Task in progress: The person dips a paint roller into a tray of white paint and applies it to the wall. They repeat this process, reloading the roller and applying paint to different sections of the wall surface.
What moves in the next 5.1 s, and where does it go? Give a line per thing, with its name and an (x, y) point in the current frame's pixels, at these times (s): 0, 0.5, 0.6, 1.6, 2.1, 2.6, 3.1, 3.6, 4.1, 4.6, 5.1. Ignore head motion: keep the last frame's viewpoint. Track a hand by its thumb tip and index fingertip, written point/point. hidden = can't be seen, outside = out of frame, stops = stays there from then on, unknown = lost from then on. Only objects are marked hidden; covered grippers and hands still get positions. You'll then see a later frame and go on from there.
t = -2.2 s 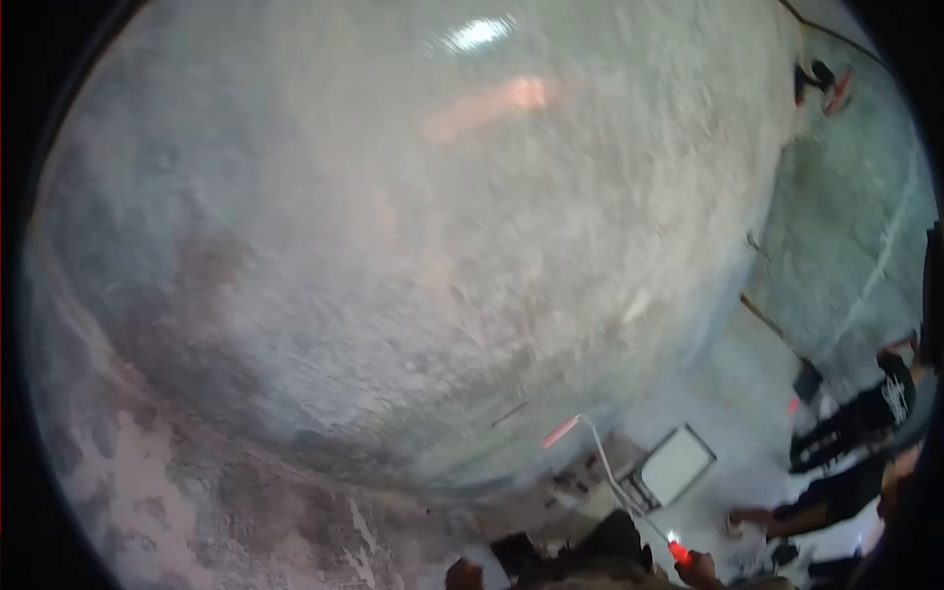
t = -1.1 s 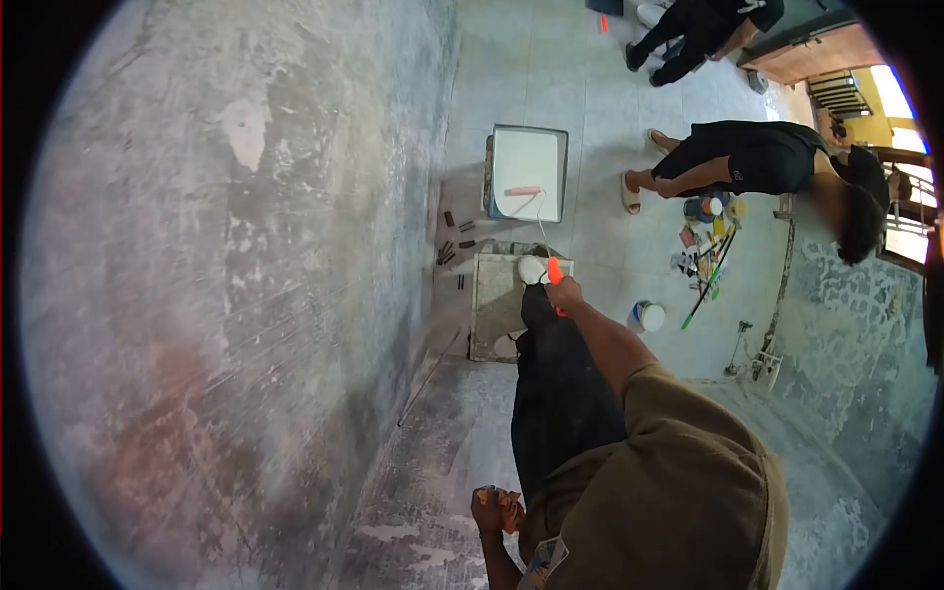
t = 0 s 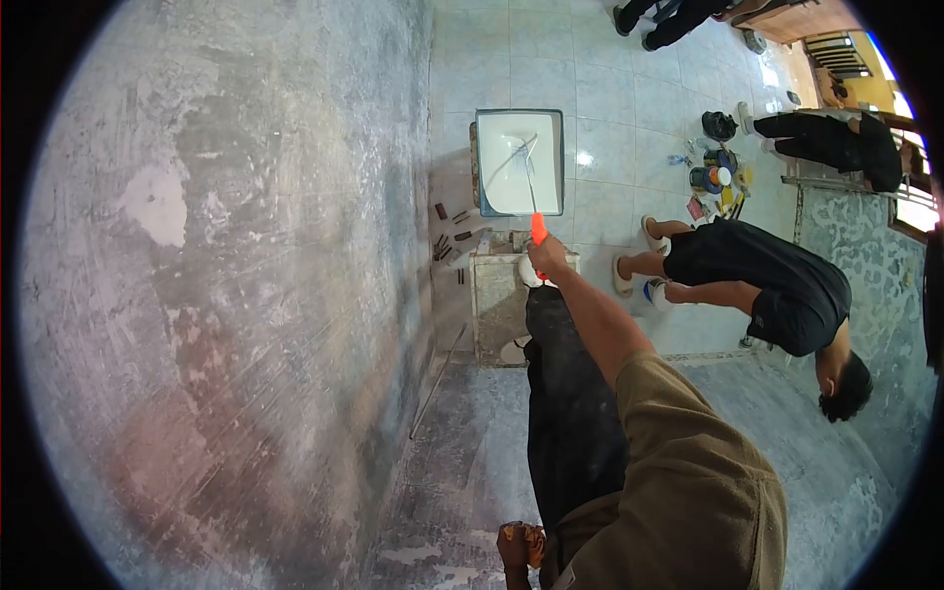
paint roller with orange handle: (533, 195) (541, 206) (543, 211) (598, 238) (611, 231) (629, 255) (635, 255) (665, 287) (699, 305) (706, 317) (676, 267)
crumpled orange rag: (531, 543) (527, 539) (526, 538) (494, 522) (489, 504) (486, 492) (491, 491) stops
left hand: (521, 528)/(521, 525) (516, 524)/(516, 520) (515, 523)/(516, 519) (481, 512)/(482, 508) (478, 496)/(478, 493) (476, 485)/(477, 481) (482, 486)/(480, 481) stops
right hand: (529, 244)/(538, 244) (543, 263)/(551, 258) (544, 271)/(554, 272) (636, 323)/(644, 296) (648, 323)/(655, 283) (653, 376)/(679, 312) (683, 366)/(688, 312) (707, 393)/(719, 343) (724, 416)/(748, 367) (732, 431)/(758, 382) (715, 369)/(728, 314)

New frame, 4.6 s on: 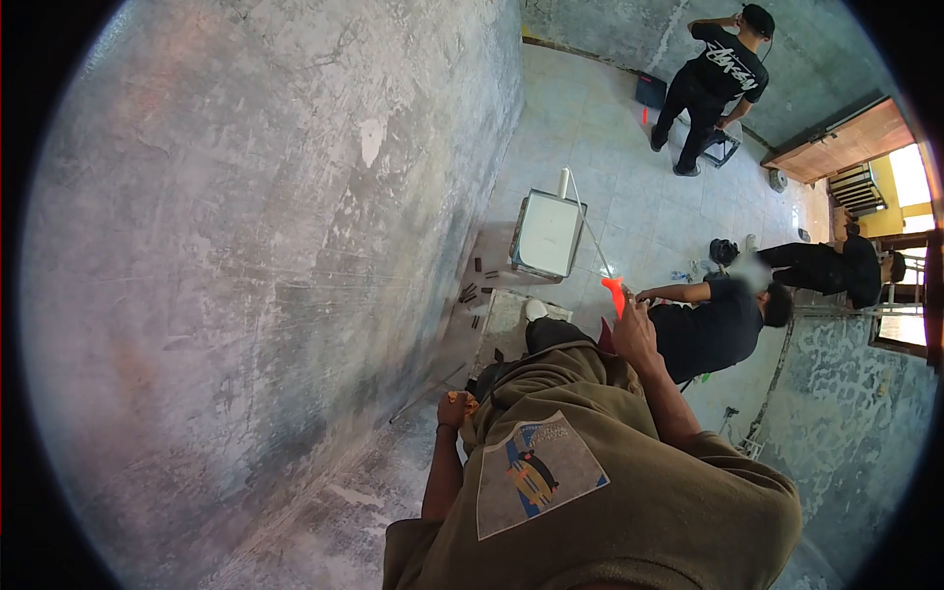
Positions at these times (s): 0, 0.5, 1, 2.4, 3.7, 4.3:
paint roller with orange handle: (596, 245) (594, 241) (577, 239) (569, 239) (592, 241) (613, 241)
crumpled orange rag: (468, 403) (469, 402) (471, 424) (469, 418) (471, 404) (469, 389)
right hand: (621, 321)/(630, 289) (616, 300)/(622, 270) (585, 284)/(592, 261) (574, 291)/(580, 261) (621, 303)/(625, 270) (647, 326)/(655, 287)

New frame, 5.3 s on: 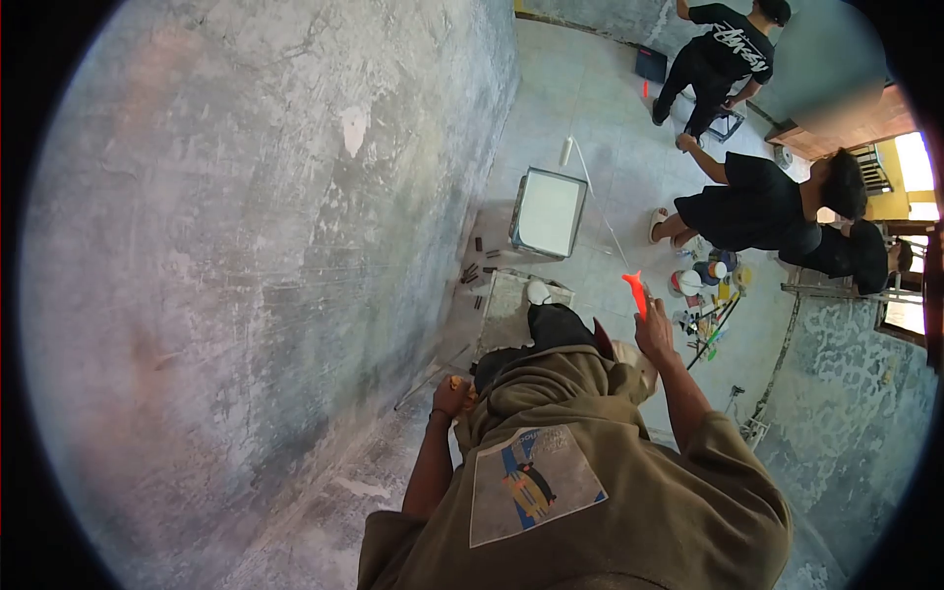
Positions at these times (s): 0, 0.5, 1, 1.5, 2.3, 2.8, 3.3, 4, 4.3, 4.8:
paint roller with orange handle: (611, 232) (573, 233) (572, 235) (572, 238) (572, 233) (589, 248) (607, 264) (593, 236) (594, 228) (577, 172)
crumpled orange rag: (466, 392) (462, 420) (458, 411) (438, 401) (436, 393) hidden hidden (412, 387) (404, 375) (343, 356)
left hand: (466, 383)/(461, 384) (463, 412)/(456, 414) (470, 409)/(457, 408) (451, 401)/(439, 395) (445, 388)/(431, 383) unknown
right hand: (640, 315)/(650, 285) (592, 284)/(595, 258) (594, 287)/(596, 258) (593, 290)/(589, 261) (596, 294)/(592, 257) unknown

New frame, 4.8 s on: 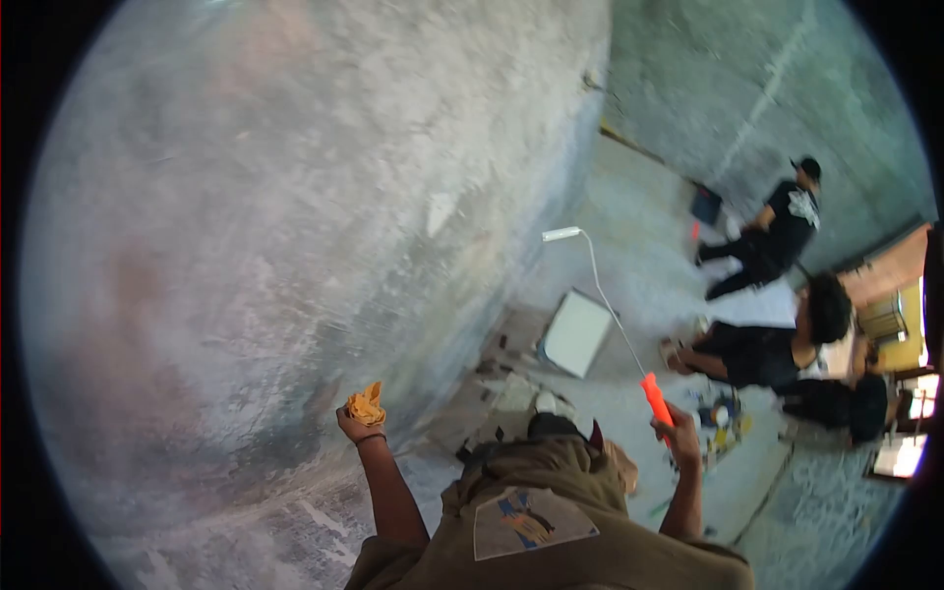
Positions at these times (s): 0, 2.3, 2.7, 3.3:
paint roller with orange handle: (615, 319) hidden hidden (476, 136)
crumpled orange rag: (366, 404) hidden hidden (335, 478)

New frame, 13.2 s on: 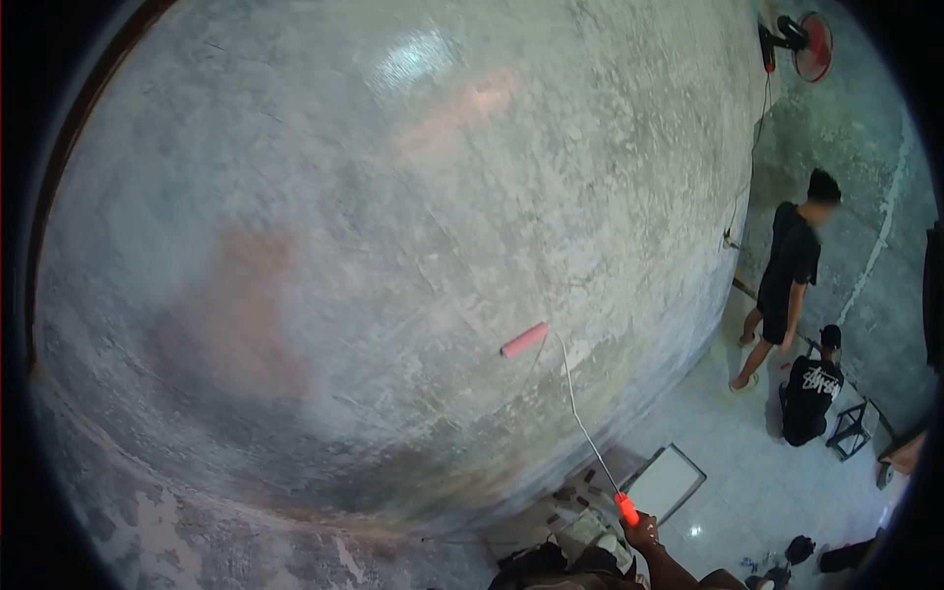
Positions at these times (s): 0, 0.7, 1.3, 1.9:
paint roller with orange handle: (578, 419) (633, 493) (660, 513) (659, 497)
crumpled orange rag: hidden (470, 560) outside outside
left hand: (446, 585)/outside (473, 546)/(461, 537) outside outside
right hand: (626, 526)/(633, 522) (654, 576)/(663, 579) (644, 544)/(646, 553) (631, 524)/(642, 528)

